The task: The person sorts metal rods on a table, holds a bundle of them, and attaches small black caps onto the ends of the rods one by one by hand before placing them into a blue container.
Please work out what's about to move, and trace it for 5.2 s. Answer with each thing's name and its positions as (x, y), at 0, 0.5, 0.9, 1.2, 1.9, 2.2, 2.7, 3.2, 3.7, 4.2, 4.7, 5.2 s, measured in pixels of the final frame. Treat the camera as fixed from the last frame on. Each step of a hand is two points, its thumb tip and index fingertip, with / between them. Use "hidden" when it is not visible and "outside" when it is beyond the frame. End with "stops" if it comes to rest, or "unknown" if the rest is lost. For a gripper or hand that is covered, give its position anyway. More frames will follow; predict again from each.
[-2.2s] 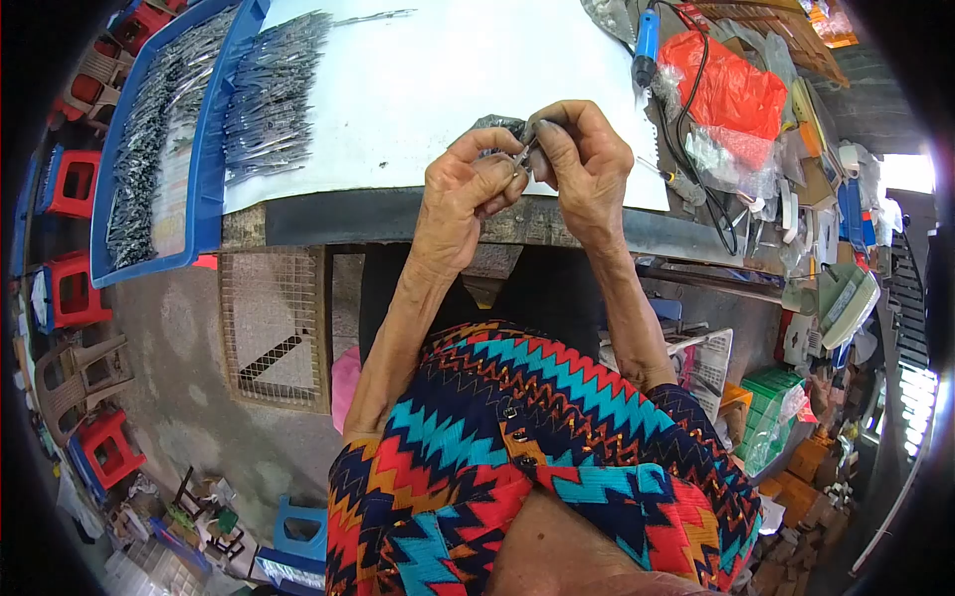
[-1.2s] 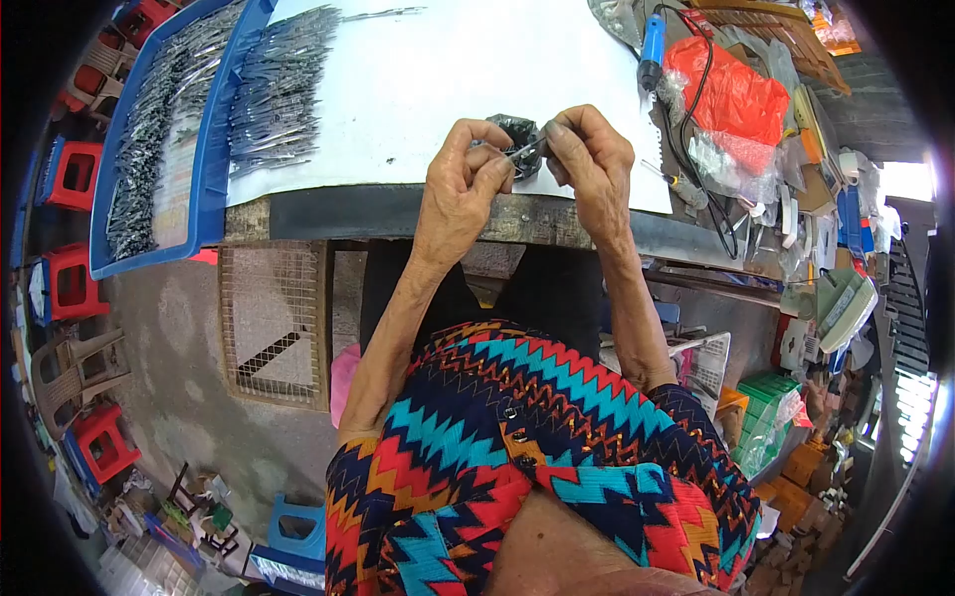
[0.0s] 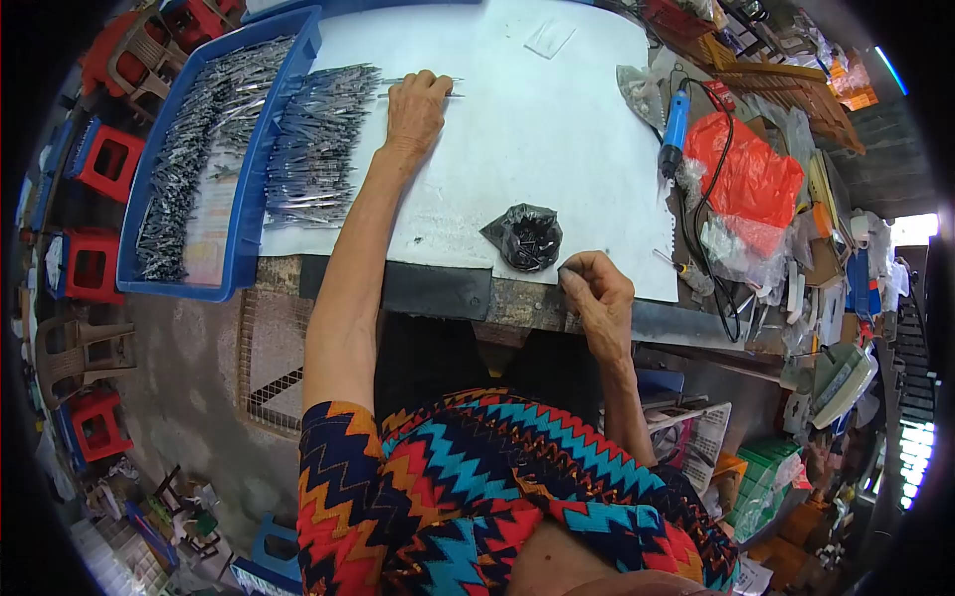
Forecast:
left hand: (436, 97)/(448, 91) (444, 117)/(457, 102) (366, 210)/(376, 188) (286, 242)/(290, 226) (214, 195)/(218, 189) (228, 178)/(234, 186) (236, 129)/(241, 136) (251, 129)/(247, 134) (253, 136)/(248, 143) (245, 127)/(238, 135) (254, 114)/(243, 126) (253, 115)/(252, 126)
right hand: (564, 273)/(563, 269) (566, 265)/(565, 260) (549, 250)/(547, 240) (531, 253)/(529, 234) (533, 259)/(525, 247) (535, 257)/(522, 245) stops

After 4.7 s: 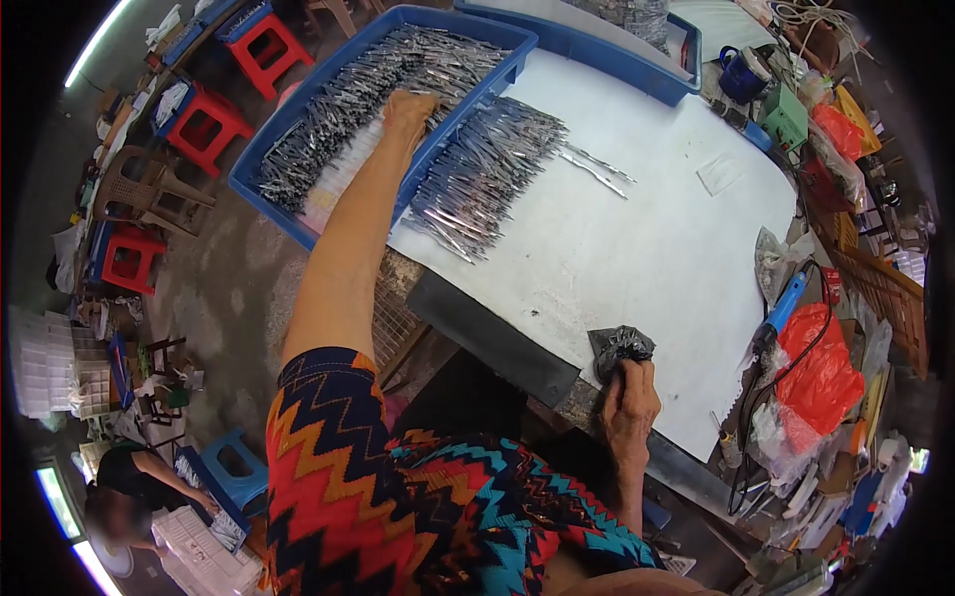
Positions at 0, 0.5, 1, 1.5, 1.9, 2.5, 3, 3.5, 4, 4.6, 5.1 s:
bundle of metal rods: (422, 104) (422, 104) (417, 97) (398, 99) (558, 198) (589, 313) (580, 312) (579, 312) (585, 316) (592, 321) (592, 321)
left hand: (437, 106)/(420, 109) (435, 105)/(428, 114) (436, 98)/(436, 103) (391, 75)/(399, 76) (577, 217)/(575, 204) (605, 340)/(607, 313) (599, 338)/(600, 312) (596, 336)/(602, 306) (602, 346)/(612, 318) (605, 345)/(612, 323) (604, 345)/(614, 326)
right hand: (621, 376)/(623, 363) (620, 377)/(623, 363) (621, 379)/(623, 364) (620, 377)/(622, 362) (622, 377)/(622, 366) (620, 379)/(624, 370) (639, 382)/(644, 370) (660, 482)/(627, 441) (499, 580)/(457, 567) (487, 561)/(454, 553) (454, 546)/(427, 541)

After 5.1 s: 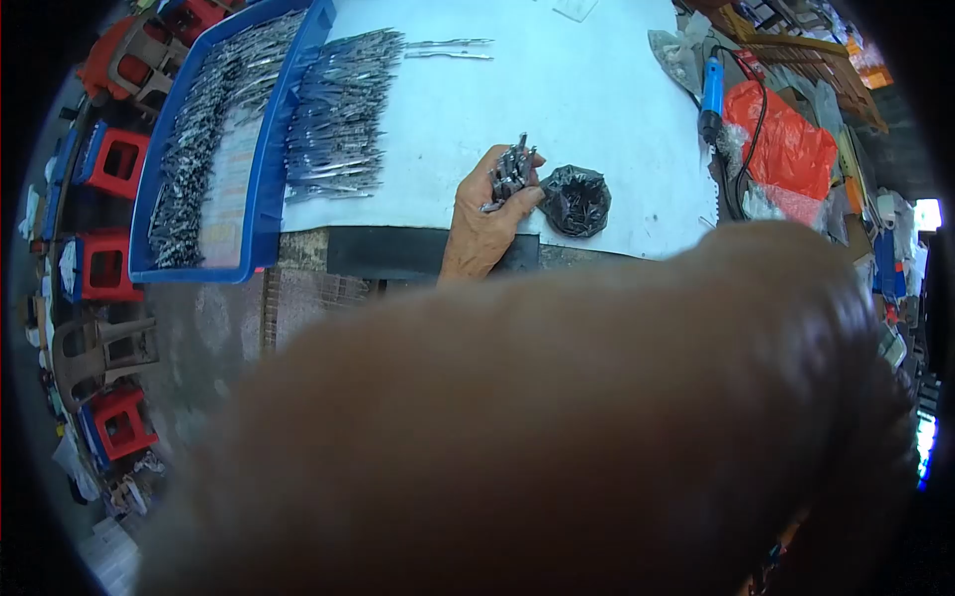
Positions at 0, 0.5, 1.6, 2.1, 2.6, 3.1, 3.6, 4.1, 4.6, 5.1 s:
bundle of metal rods: (512, 171) (510, 171) (510, 170) (514, 162) (529, 190) (524, 187) stops
left hand: (540, 190)/(538, 164) (540, 190)/(535, 164) (543, 189)/(534, 154) (549, 180)/(542, 159) (556, 208)/(548, 183) stops
right hand: (480, 504)/(448, 513) (427, 515)/(405, 523) (562, 312)/(542, 310) (618, 221)/(608, 216) (587, 226)/(587, 214) (584, 227)/(590, 217) (589, 211)/(590, 201) (598, 195)/(591, 195) (610, 187)/(596, 188) (597, 187)/(589, 174)

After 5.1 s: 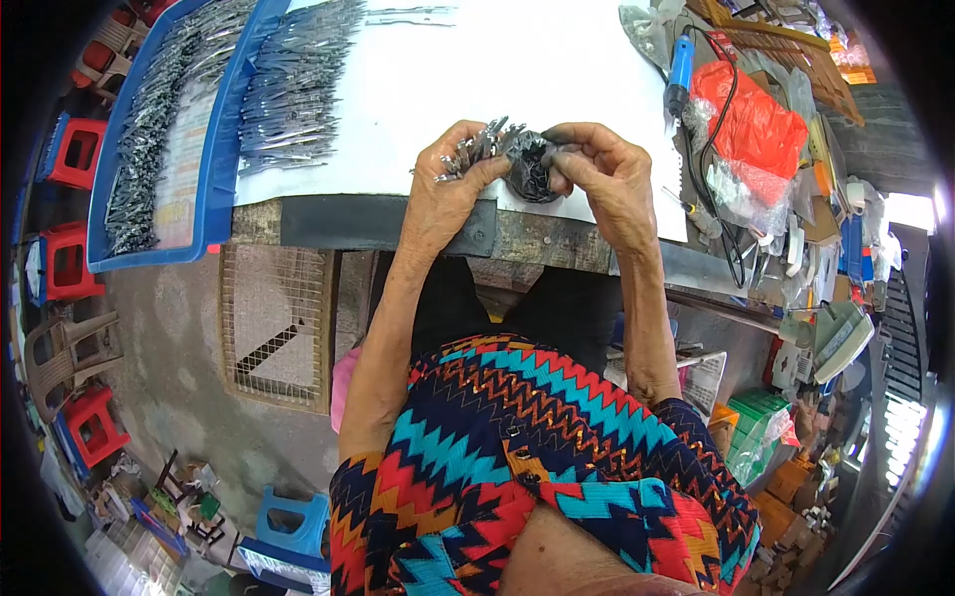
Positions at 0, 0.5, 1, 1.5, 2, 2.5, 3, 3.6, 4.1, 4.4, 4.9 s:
right hand: (558, 151)/(551, 138) (562, 106)/(547, 103) (550, 103)/(531, 105) (542, 109)/(531, 110) (541, 120)/(534, 120) (543, 181)/(546, 172) (546, 176)/(551, 170) (562, 152)/(554, 132) (536, 108)/(524, 104) stops

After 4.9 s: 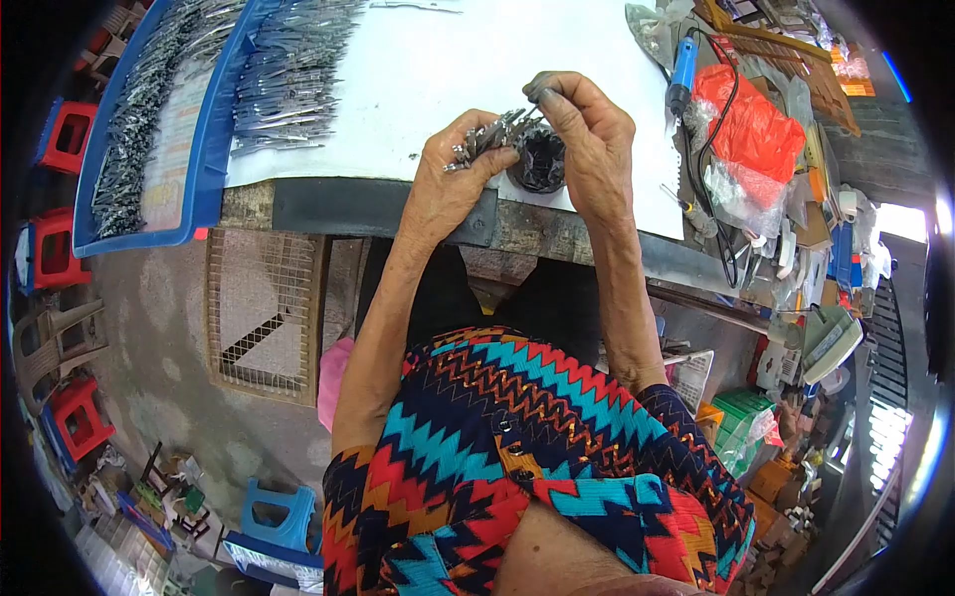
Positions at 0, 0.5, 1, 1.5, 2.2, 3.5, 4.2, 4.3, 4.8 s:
right hand: (545, 97)/(533, 95) (547, 100)/(542, 97) (554, 106)/(550, 104) (551, 104)/(551, 102) (549, 102)/(545, 100) (569, 116)/(563, 104) (550, 171)/(551, 158) (552, 176)/(552, 163) (548, 169)/(554, 161)

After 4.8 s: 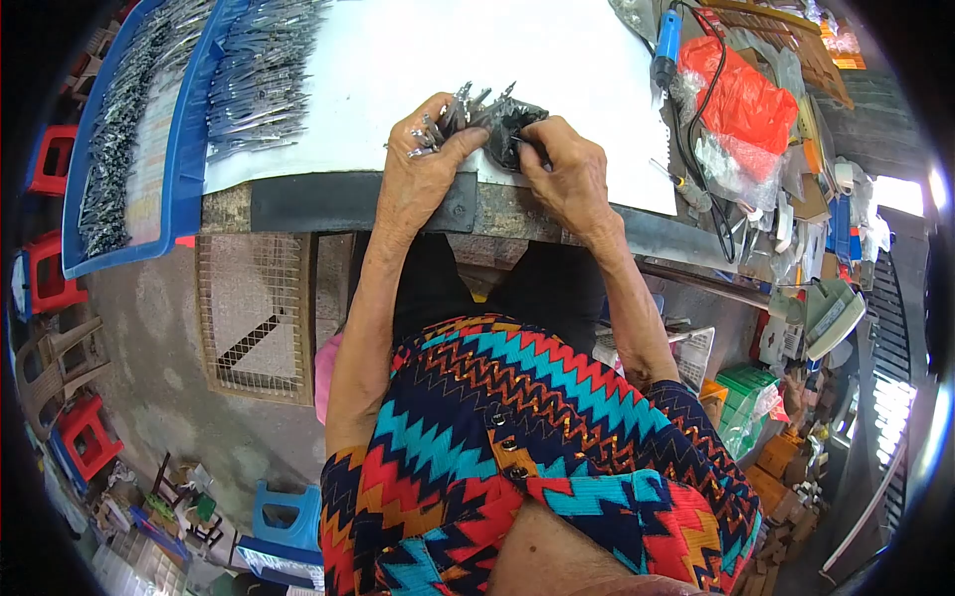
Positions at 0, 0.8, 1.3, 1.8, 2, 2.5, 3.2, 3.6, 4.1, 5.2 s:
right hand: (527, 148)/(533, 139) (509, 147)/(510, 142) (495, 146)/(497, 144) (528, 77)/(519, 70) (511, 79)/(505, 74) (511, 80)/(503, 83) (506, 73)/(496, 75) (505, 82)/(497, 80) (514, 77)/(503, 79) (497, 76)/(488, 76)

